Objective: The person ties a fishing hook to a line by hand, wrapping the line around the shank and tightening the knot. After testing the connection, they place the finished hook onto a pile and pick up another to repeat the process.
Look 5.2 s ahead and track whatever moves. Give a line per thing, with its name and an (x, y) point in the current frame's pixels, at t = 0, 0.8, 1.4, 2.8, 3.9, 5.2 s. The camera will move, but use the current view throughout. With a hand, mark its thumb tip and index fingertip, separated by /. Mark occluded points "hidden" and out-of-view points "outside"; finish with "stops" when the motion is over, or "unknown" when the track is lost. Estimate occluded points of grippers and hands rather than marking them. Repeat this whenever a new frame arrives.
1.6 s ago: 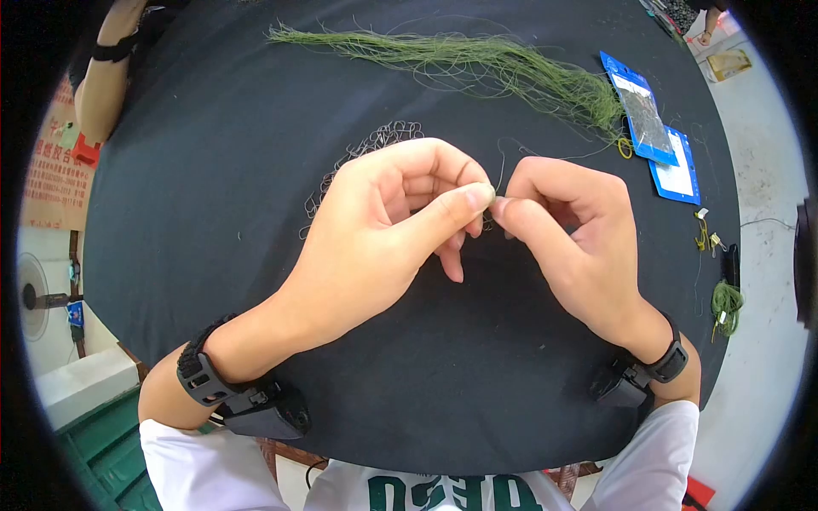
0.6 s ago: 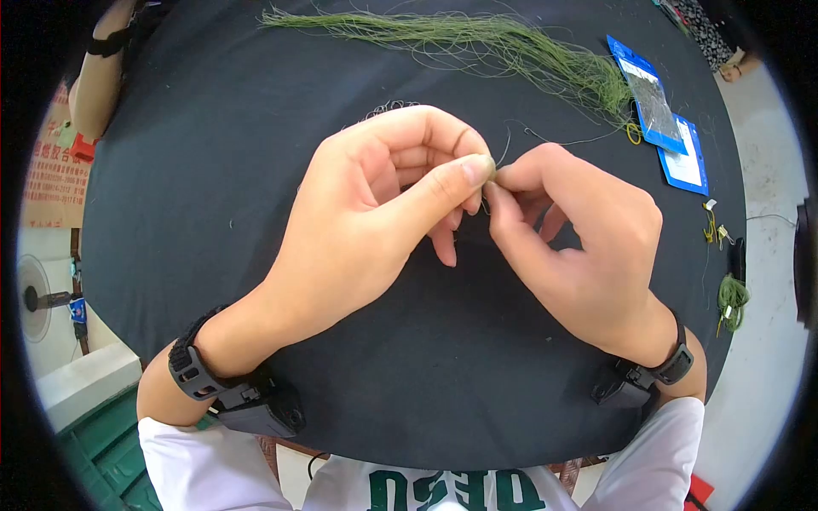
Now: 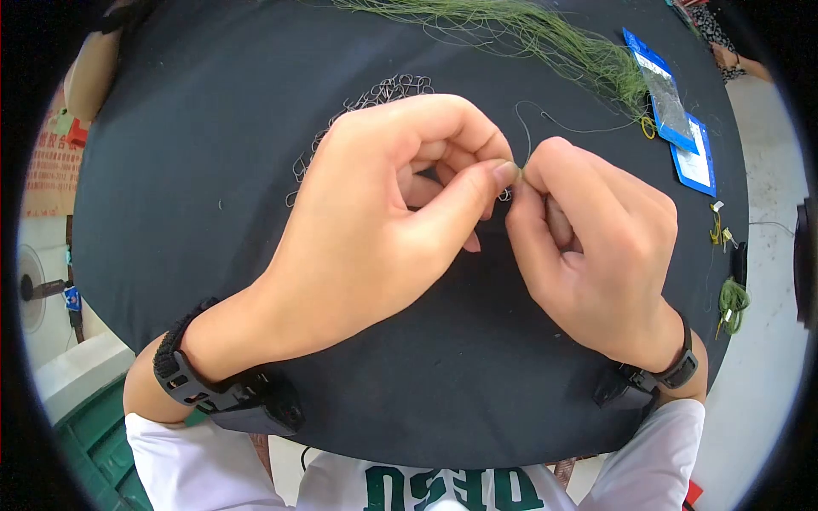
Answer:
green fishing line strand: (525, 130) (526, 168) (555, 197) (542, 226) (553, 217) (573, 232)
small metal fishing hook: (518, 172) (519, 164) (530, 197) (537, 229) hidden (572, 238)
left hand: (506, 169)/(505, 163) (499, 157)/(499, 150) (510, 192)/(507, 186) (506, 215)/(521, 207) (506, 202)/(540, 193) (536, 216)/(563, 217)
right hand: (533, 174)/(548, 201) (559, 176)/(554, 176) (617, 199)/(611, 191) (541, 236)/(539, 235) (561, 217)/(558, 227) (580, 238)/(555, 231)

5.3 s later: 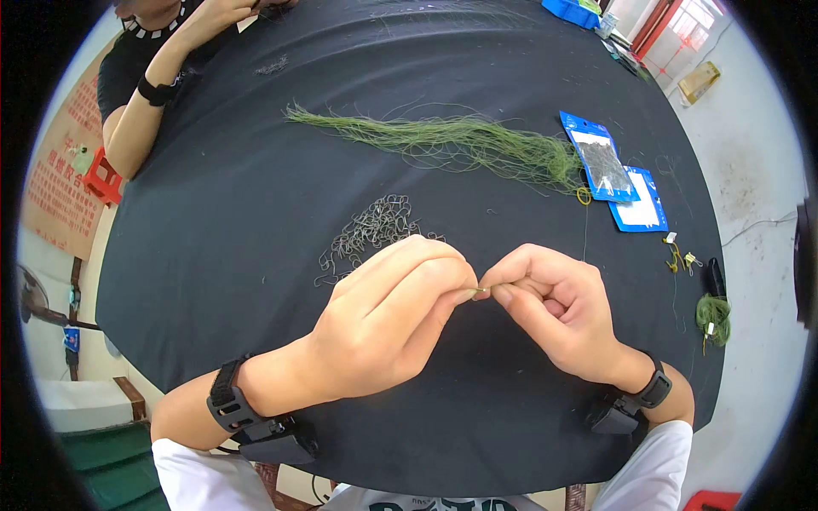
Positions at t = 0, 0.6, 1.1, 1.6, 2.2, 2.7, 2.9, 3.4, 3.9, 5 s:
green fishing line strand: (486, 289) (525, 244) (542, 251) (512, 249) (505, 218) (578, 189) (655, 188) hidden (431, 44) hidden
small metal fishing hook: (478, 290) (481, 290) (486, 294) (476, 283) (478, 276) (489, 295) (490, 302) (490, 282) (314, 60) hidden
left hand: (455, 281)/(463, 277) (453, 281)/(461, 277) (464, 288)/(477, 281) (459, 281)/(465, 280) (457, 276)/(461, 272) (460, 281)/(471, 280) (458, 285)/(473, 288) (460, 271)/(464, 264) (307, 60)/(304, 64) (341, 112)/(341, 86)
right hand: (504, 293)/(485, 292) (508, 297)/(495, 289) (499, 297)/(494, 294) (495, 299)/(491, 302) (513, 291)/(505, 279) (523, 306)/(516, 291) (524, 311)/(516, 298) (527, 302)/(523, 289) (581, 127)/(577, 135) (469, 181)/(473, 174)

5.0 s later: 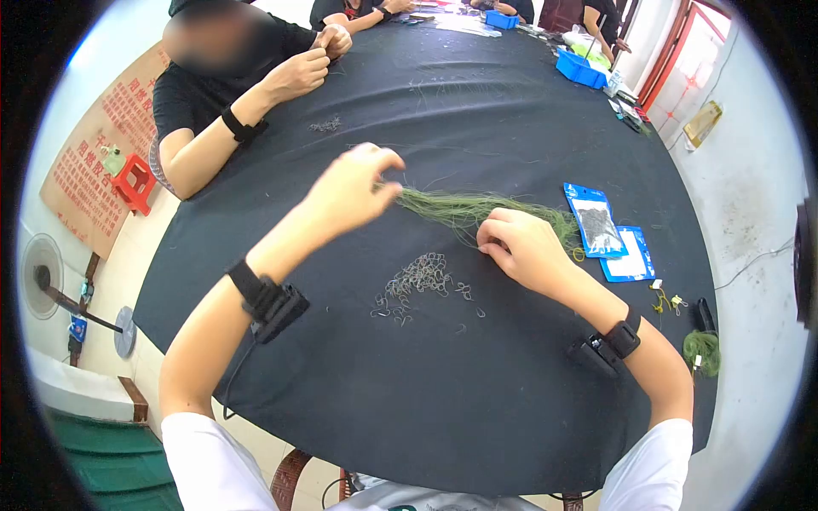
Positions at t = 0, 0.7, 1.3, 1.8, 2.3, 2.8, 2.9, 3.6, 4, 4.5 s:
green fishing line strand: hidden hidden (569, 444) (538, 403) (544, 374) (546, 374) (547, 374) (534, 384) (535, 380) (543, 391)
small metal fishing hook: (461, 330) (461, 330) (461, 330) (461, 330) (461, 330) (462, 330) (463, 330) (495, 321) (500, 332) (496, 328)
left hand: (396, 188)/(397, 167) (470, 271)/(475, 246) outside (501, 392)/(498, 391) (456, 277)/(453, 282) (457, 330)/(459, 317) (457, 329)/(459, 319) (492, 324)/(493, 319) (493, 336)/(498, 326) (488, 329)/(491, 324)
right hand: (486, 247)/(489, 242) (517, 258)/(513, 238) (554, 239)/(557, 214) (577, 286)/(583, 255) (516, 307)/(513, 318) (514, 312)/(512, 321) (515, 312)/(512, 320) (512, 332)/(498, 332) (511, 336)/(506, 337) (508, 334)/(507, 328)

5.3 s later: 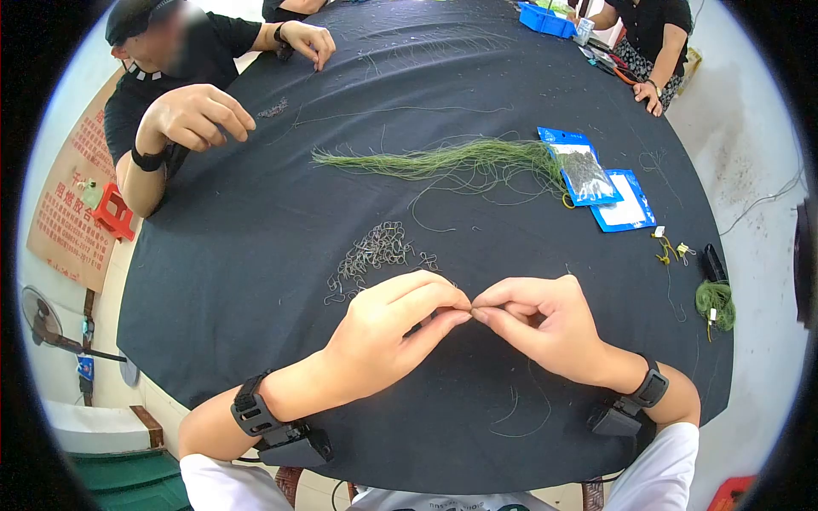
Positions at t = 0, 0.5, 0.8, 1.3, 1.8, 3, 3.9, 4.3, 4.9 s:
green fishing line strand: (530, 370) (533, 368) (537, 365) (533, 365) (530, 341) (523, 352) (531, 377) (531, 384) (510, 377)
small metal fishing hook: (470, 312) (470, 314) (470, 308) (469, 319) (464, 307) (457, 309) (464, 328) (457, 317) (459, 324)
left hand: (459, 317)/(460, 306) (456, 318)/(461, 307) (453, 312)/(460, 301) (455, 325)/(464, 313) (450, 309)/(451, 303) (443, 312)/(450, 304) (450, 334)/(461, 323) (439, 319)/(444, 313) (450, 318)/(461, 323)
right hand: (484, 316)/(480, 312) (486, 320)/(475, 316) (487, 312)/(470, 318) (486, 315)/(478, 325) (503, 224)/(505, 190) (596, 240)/(601, 213) (481, 324)/(477, 337) (478, 319)/(463, 314) (504, 358)/(503, 348)

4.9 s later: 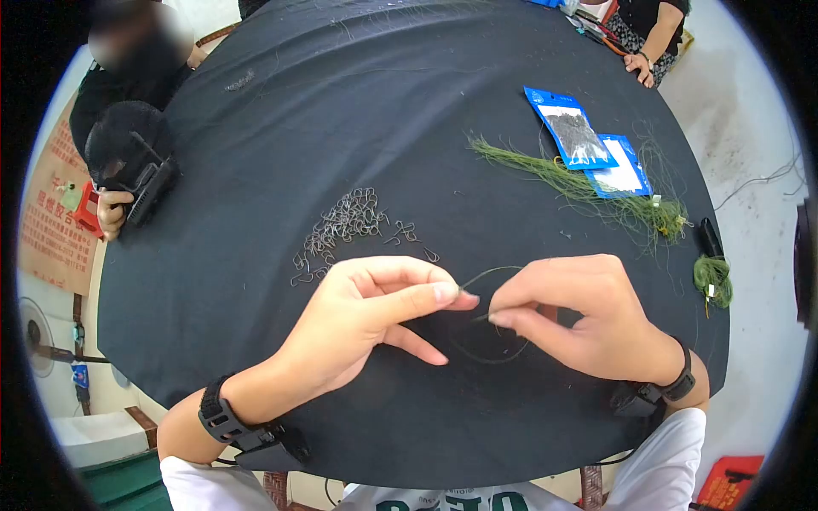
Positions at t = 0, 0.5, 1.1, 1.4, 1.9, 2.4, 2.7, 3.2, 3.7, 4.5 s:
green fishing line strand: (518, 351) (497, 325) (498, 323) (492, 319) (493, 320) (480, 317) (466, 318) (490, 244) (491, 256) (488, 252)
small metal fishing hook: (458, 290) (454, 285) (445, 270) (445, 268) (438, 260) (443, 264) (442, 263) (452, 274) (458, 285) (457, 286)
left hand: (445, 286)/(457, 291) (441, 279)/(450, 290) (432, 268)/(442, 276) (429, 267)/(439, 275) (424, 258)/(434, 270) (427, 260)/(437, 272) (426, 262)/(436, 270) (428, 271)/(445, 274) (433, 279)/(449, 289) (434, 280)/(448, 291)
right hand: (509, 330)/(507, 318) (545, 284)/(545, 278) (551, 285)/(538, 303) (537, 295)/(522, 307) (606, 262)/(606, 272) (510, 255)/(492, 241) (547, 242)/(541, 240) (504, 310)/(496, 293) (496, 310)/(484, 278) (492, 303)/(485, 274)

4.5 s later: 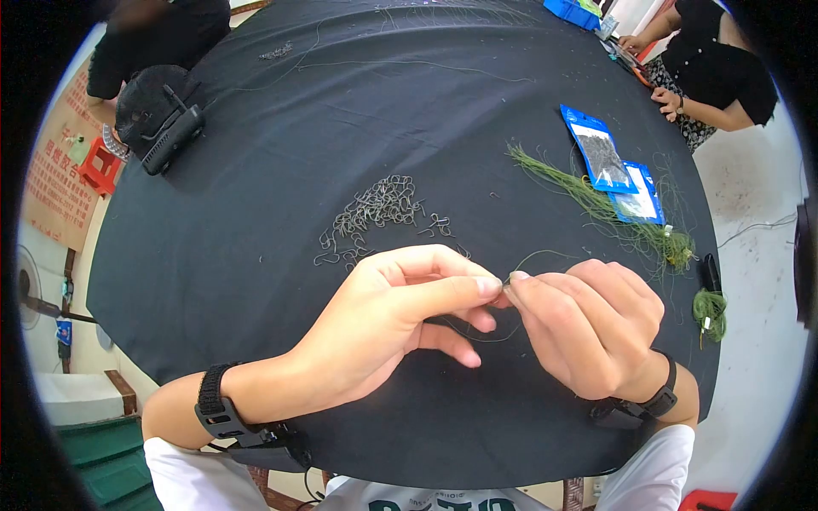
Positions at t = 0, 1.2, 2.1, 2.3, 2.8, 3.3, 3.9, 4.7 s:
green fishing line strand: (537, 253) (529, 279) (522, 287) (523, 278) (512, 260) (514, 260) (488, 306) (522, 326)
small metal fishing hook: (505, 282) (506, 284) (511, 289) (509, 288) (503, 258) (497, 252) (491, 250) (512, 290)
left hand: (484, 274)/(494, 286) (472, 290)/(478, 284) (478, 300)/(487, 288) (475, 288)/(481, 281) (483, 256)/(490, 256) (478, 257)/(487, 247) (452, 258)/(464, 247) (473, 286)/(496, 274)
right hand: (530, 303)/(532, 274) (586, 278)/(583, 250) (544, 287)/(538, 277) (557, 262)/(542, 261) (527, 272)/(520, 277) (509, 301)/(502, 302) (515, 311)/(515, 294) (545, 290)/(554, 269)

